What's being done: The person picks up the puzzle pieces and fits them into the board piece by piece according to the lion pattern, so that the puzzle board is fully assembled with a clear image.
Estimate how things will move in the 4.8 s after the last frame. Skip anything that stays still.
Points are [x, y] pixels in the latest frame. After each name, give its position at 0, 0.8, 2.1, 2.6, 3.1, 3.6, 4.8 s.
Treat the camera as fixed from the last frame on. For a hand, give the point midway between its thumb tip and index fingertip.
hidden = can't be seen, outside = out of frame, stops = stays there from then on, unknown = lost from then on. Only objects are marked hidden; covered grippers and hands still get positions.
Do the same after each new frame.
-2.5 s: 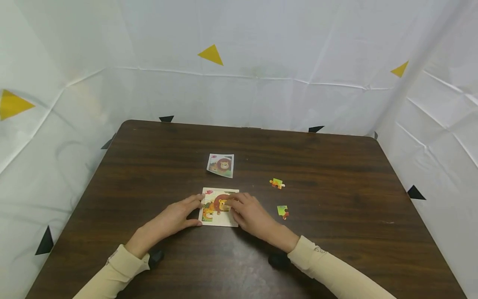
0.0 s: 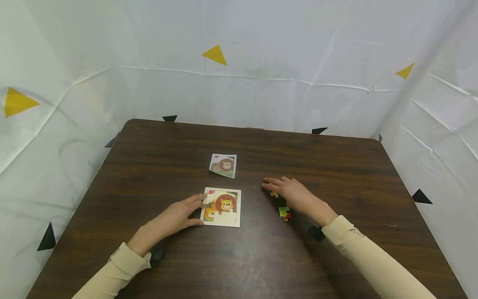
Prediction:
right hand: [274, 188] [271, 193] [219, 213] [219, 221] [220, 225] stops

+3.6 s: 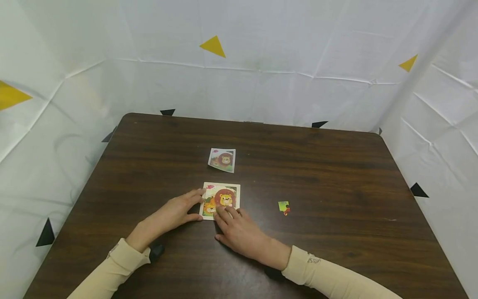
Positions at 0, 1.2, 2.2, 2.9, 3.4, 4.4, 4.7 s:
green and red puzzle piece: [284, 207] [284, 207] [284, 208] [284, 212] [284, 215] [278, 214] [268, 202]
right hand: [217, 222] [218, 223] [280, 204] [283, 208] [287, 217] [276, 212] [269, 203]

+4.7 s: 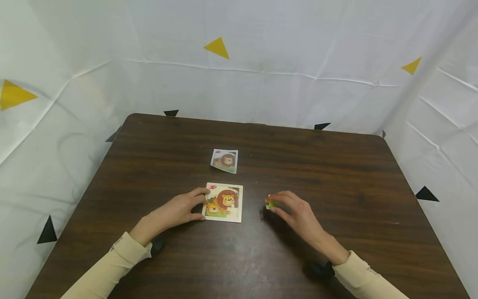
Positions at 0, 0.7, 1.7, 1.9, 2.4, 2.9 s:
green and red puzzle piece: [270, 203] [242, 208] [233, 212] hidden hidden hidden
right hand: [271, 204] [241, 210] [232, 211] [232, 213] [233, 222] [233, 223]

